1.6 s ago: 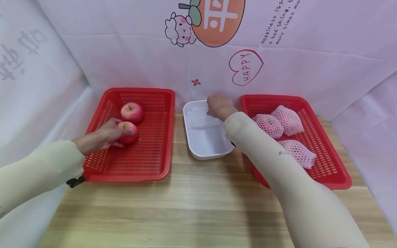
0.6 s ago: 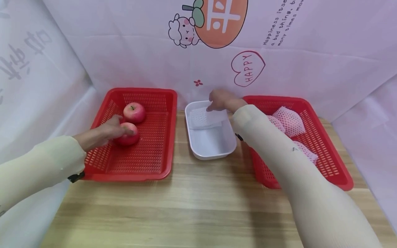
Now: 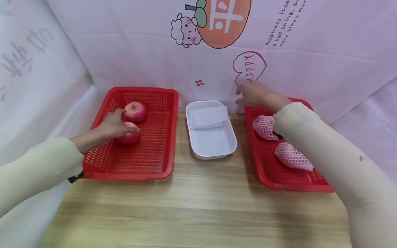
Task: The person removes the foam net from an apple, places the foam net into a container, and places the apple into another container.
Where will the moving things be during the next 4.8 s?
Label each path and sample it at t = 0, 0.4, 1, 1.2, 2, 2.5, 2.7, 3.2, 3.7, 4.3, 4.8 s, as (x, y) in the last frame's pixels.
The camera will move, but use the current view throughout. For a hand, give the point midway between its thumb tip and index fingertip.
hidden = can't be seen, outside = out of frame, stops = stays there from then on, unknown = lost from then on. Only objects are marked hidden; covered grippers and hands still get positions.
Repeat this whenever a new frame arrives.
red apple: (267, 127) (267, 127) (270, 127) (270, 127) (259, 116) (229, 155) (220, 174) (206, 193) (205, 194) (210, 192) (214, 191)
white foam net: (265, 127) (265, 127) (266, 127) (266, 127) (257, 116) (227, 156) (218, 174) (203, 194) (202, 194) (208, 193) (213, 191)
left hand: (135, 119) (143, 116) (149, 119) (152, 124) (161, 125) (174, 133) (177, 135) (180, 142) (189, 154) (199, 167) (203, 181)
right hand: (239, 99) (261, 114) (264, 127) (265, 127) (258, 118) (228, 156) (221, 174) (209, 196) (206, 195) (213, 190) (221, 188)

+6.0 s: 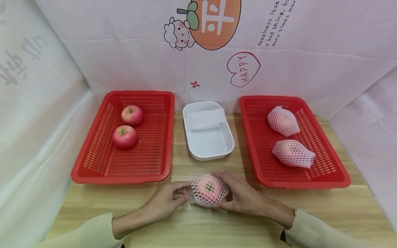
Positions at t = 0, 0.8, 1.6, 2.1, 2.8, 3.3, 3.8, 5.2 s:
red apple: (209, 190) (210, 191) (207, 193) (205, 194) (201, 193) (198, 195) (197, 200) (198, 202)
white foam net: (208, 190) (210, 192) (212, 194) (212, 195) (210, 194) (209, 197) (212, 202) (204, 183)
left hand: (194, 191) (202, 191) (208, 193) (208, 194) (204, 192) (202, 194) (203, 200) (204, 206)
right hand: (216, 189) (216, 191) (216, 194) (216, 197) (219, 197) (221, 200) (226, 203) (212, 179)

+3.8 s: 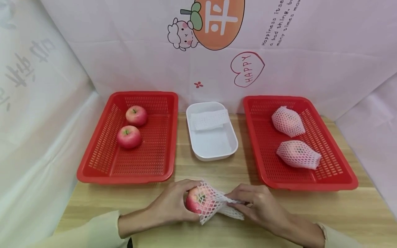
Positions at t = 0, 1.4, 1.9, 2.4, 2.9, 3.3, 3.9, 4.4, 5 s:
red apple: (200, 200) (201, 202) (197, 198) (186, 179) (164, 134) (151, 113) (152, 111) (158, 116) (159, 118)
white foam net: (215, 203) (207, 183) (220, 155) (224, 134) (222, 117) (217, 115) (211, 131) (211, 139) (213, 140)
left hand: (206, 201) (207, 207) (204, 197) (195, 179) (172, 133) (158, 111) (158, 111) (162, 116) (164, 116)
right hand: (230, 204) (215, 179) (233, 149) (236, 126) (232, 109) (225, 106) (219, 122) (219, 128) (220, 128)

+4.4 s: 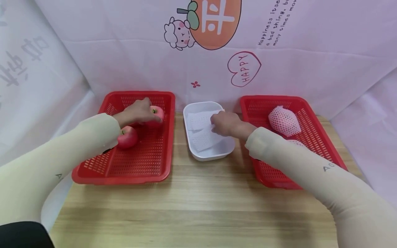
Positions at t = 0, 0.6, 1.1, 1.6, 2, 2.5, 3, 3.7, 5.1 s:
red apple: (296, 143) (296, 143) (296, 143) (296, 143) (296, 143) (296, 143) (296, 143) (295, 152) (293, 149)
white foam net: (296, 143) (296, 143) (296, 143) (296, 143) (296, 143) (296, 143) (296, 143) (295, 153) (291, 149)
left hand: (159, 116) (161, 116) (162, 112) (162, 119) (162, 106) (161, 103) (153, 104) (147, 122) (169, 154)
right hand: (216, 128) (217, 127) (219, 124) (226, 120) (240, 119) (264, 123) (286, 136) (295, 148) (291, 148)

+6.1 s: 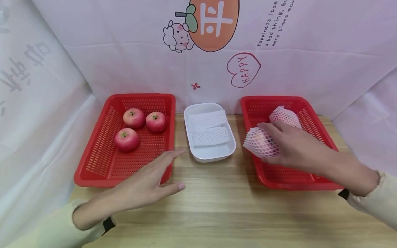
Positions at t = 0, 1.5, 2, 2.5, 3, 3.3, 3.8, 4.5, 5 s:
red apple: (264, 142) (212, 189) (211, 192) (210, 192) (212, 191) (212, 190) (212, 191) (213, 190) (208, 190)
white foam net: (262, 142) (210, 190) (210, 192) (209, 192) (212, 191) stops
left hand: (190, 166) (201, 185) (201, 188) (199, 187) (198, 189) (194, 192) (198, 192) (208, 189) (210, 190)
right hand: (266, 146) (212, 189) (212, 191) (211, 191) (218, 189) (220, 190) (219, 190) stops

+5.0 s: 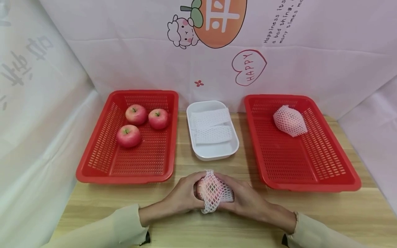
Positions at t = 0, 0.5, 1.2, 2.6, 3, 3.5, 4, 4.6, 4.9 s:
red apple: (210, 189) (208, 190) (203, 189) (198, 203) (187, 200) (169, 169) (151, 138) (151, 131) (153, 134)
white foam net: (215, 191) (214, 192) (213, 191) (231, 156) (230, 134) (228, 114) (218, 114) (211, 124) (210, 131)
left hand: (213, 189) (211, 189) (207, 189) (206, 204) (196, 199) (177, 167) (157, 134) (157, 130) (159, 133)
right hand: (219, 189) (219, 189) (224, 191) (248, 155) (247, 132) (243, 108) (231, 107) (219, 115) (220, 120)

